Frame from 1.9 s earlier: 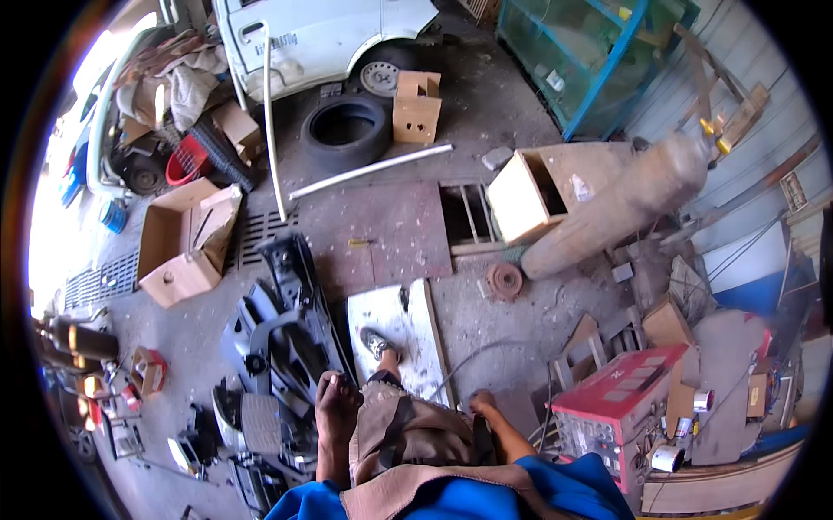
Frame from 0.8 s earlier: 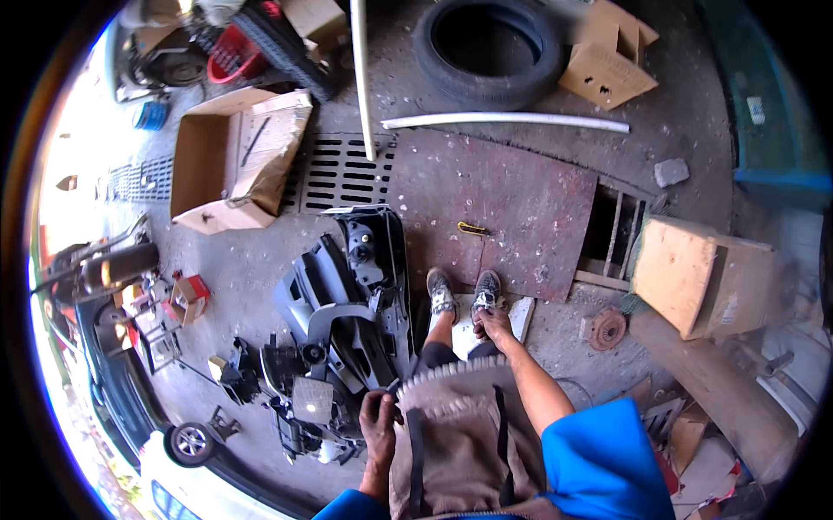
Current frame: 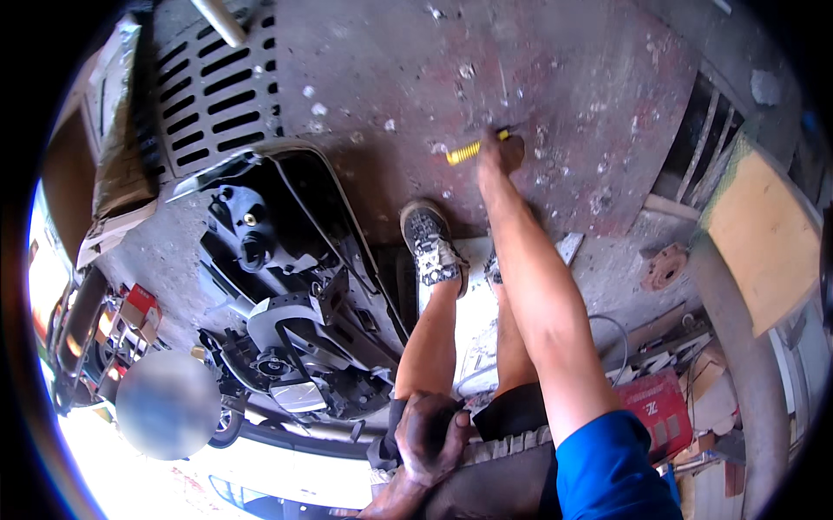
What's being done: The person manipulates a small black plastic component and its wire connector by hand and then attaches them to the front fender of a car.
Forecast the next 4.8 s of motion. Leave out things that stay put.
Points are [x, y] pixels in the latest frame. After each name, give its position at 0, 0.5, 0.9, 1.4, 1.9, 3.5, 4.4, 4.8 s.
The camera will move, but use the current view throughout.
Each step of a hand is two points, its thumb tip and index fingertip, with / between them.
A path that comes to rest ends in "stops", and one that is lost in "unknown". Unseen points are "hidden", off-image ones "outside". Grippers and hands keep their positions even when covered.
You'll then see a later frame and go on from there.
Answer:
yellow and black utility knife: [476, 147] [531, 408] outside outside outside [578, 518] [602, 504] [606, 496]
small black plastic component with connector: [437, 424] [443, 442] outside outside outside [605, 502] [615, 488] [617, 482]
left hand: [465, 412]/[450, 402] [447, 440]/[458, 430] outside outside outside [603, 504]/[605, 499] [614, 491]/[615, 484] [614, 484]/[616, 479]
right hand: [488, 126]/[501, 135] [514, 357]/[523, 347] outside/[481, 516] outside outside [580, 509]/[576, 507] [604, 499]/[600, 498] [607, 492]/[603, 492]

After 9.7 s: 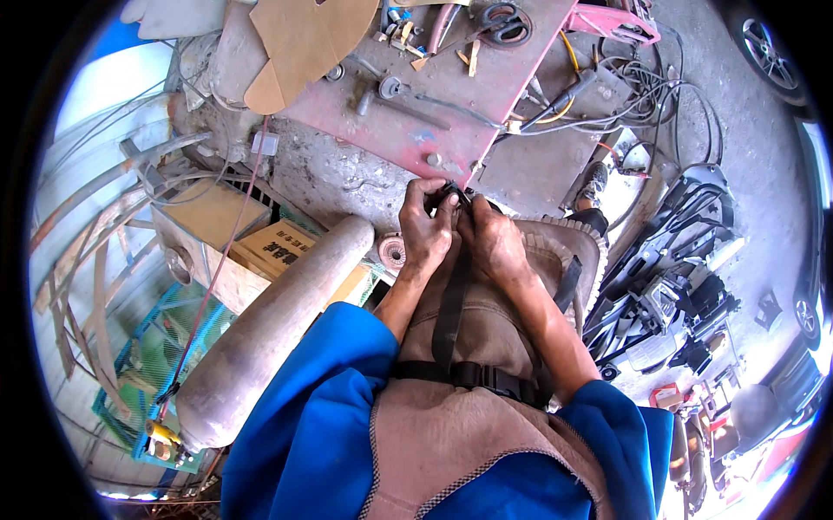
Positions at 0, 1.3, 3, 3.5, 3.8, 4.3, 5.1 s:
yellow and black utility knife: [467, 205] [469, 215] [467, 206] [473, 214] [492, 250] [507, 328] [504, 355]
small black plastic component with connector: [445, 195] [446, 201] [446, 199] [444, 193] [446, 216] [484, 341] [483, 378]
left hand: [453, 196]/[442, 185] [451, 202]/[442, 189] [451, 200]/[442, 188] [447, 194]/[440, 182] [457, 224]/[446, 191] [479, 343]/[500, 324] [487, 383]/[505, 368]
right hand: [460, 220]/[478, 215] [461, 228]/[476, 223] [462, 224]/[475, 218] [468, 221]/[482, 222] [481, 260]/[493, 252] [486, 340]/[498, 315] [484, 356]/[504, 347]

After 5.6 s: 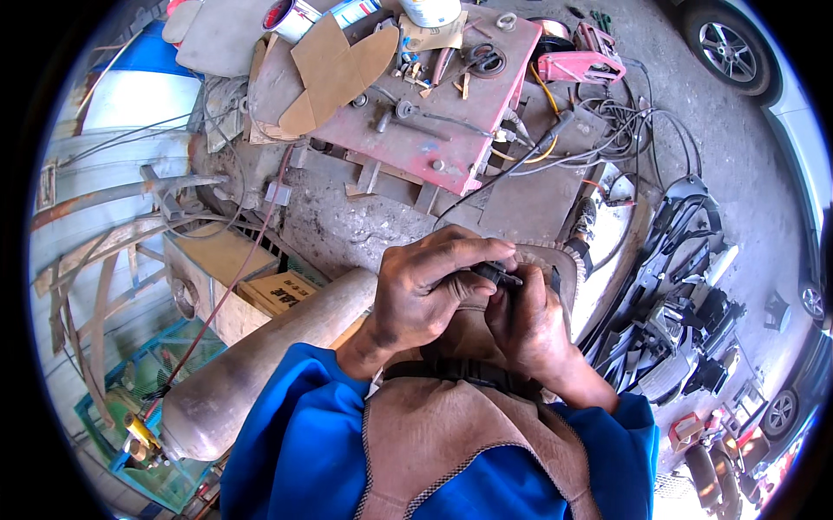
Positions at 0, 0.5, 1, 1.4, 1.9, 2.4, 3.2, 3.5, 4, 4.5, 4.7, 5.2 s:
yellow and black utility knife: [512, 283] [501, 310] [507, 308] [508, 304] [506, 282] [503, 272] [512, 286] [544, 304] [541, 302] [512, 293] [507, 283] [515, 270]
small black plastic component with connector: [489, 272] [479, 286] [479, 282] [483, 280] [479, 261] [476, 251] [483, 248] [468, 235] [484, 274] [489, 262] [479, 243] [460, 230]
left hand: [490, 285]/[508, 245] [480, 301]/[493, 268] [482, 298]/[489, 257] [481, 287]/[497, 256] [481, 270]/[491, 234] [478, 258]/[488, 222] [488, 266]/[498, 221] [478, 257]/[485, 208] [499, 308]/[502, 244] [501, 284]/[500, 229] [494, 273]/[490, 215] [477, 255]/[472, 205]
right hand: [489, 297]/[505, 275] [484, 333]/[491, 290] [486, 327]/[497, 287] [483, 318]/[498, 283] [486, 302]/[500, 269] [491, 290]/[500, 267] [495, 290]/[500, 280] [500, 286]/[528, 271] [493, 298]/[518, 273] [520, 258]/[523, 249] [518, 242]/[513, 241] [493, 253]/[503, 227]

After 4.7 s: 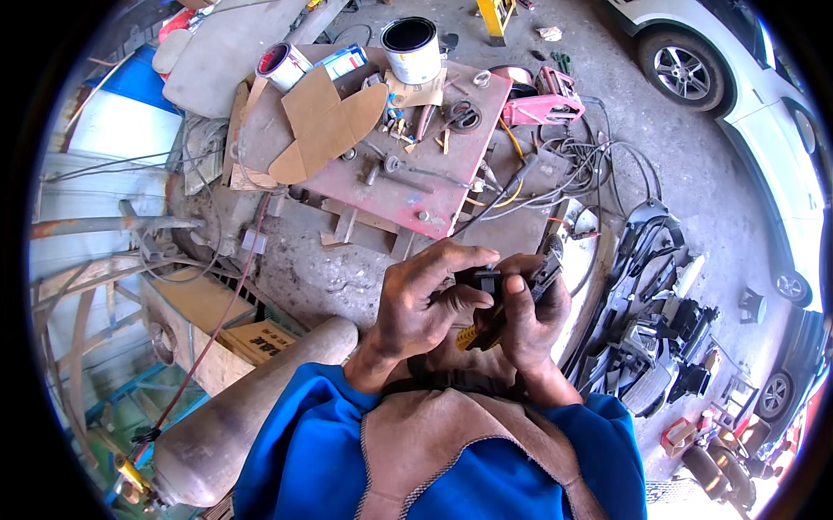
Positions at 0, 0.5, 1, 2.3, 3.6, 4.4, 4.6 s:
yellow and black utility knife: [505, 309] [510, 299] [501, 304] [475, 312] [485, 283] stops
small black plastic component with connector: [482, 279] [464, 270] [464, 279] [444, 288] [461, 279] [452, 282] [455, 273]
left hand: [495, 302]/[489, 257] [479, 289]/[473, 250] [479, 294]/[476, 262] [464, 321]/[443, 259] [477, 301]/[463, 250] [468, 305]/[452, 253] [472, 294]/[458, 247]
right hand: [512, 276]/[507, 276] [489, 288]/[499, 265] [498, 299]/[498, 281] [473, 306]/[471, 291] [471, 296]/[484, 283] [479, 304]/[486, 269] [490, 294]/[496, 264]

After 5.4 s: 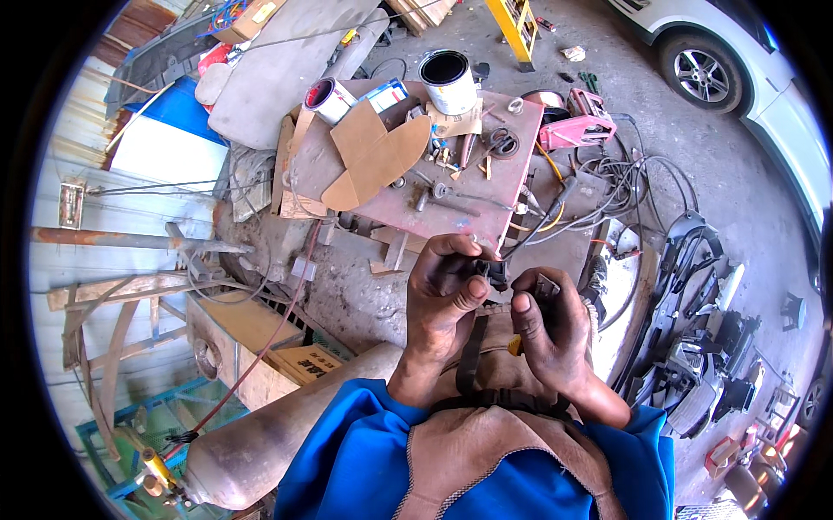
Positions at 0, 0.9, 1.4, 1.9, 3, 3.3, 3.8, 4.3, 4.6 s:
yellow and black utility knife: [534, 309] [531, 324] [522, 295] [497, 272] stops
small black plastic component with connector: [487, 270] [463, 251] [474, 257] [481, 261] [484, 265] stops
left hand: [480, 285]/[474, 246] [480, 252]/[476, 241] [479, 256]/[477, 249] [484, 261]/[482, 257] [490, 266]/[484, 261] stops
right hand: [513, 302]/[523, 281] [525, 293]/[522, 295] [510, 288]/[516, 289] [494, 280]/[503, 273] [497, 284]/[507, 281] stops

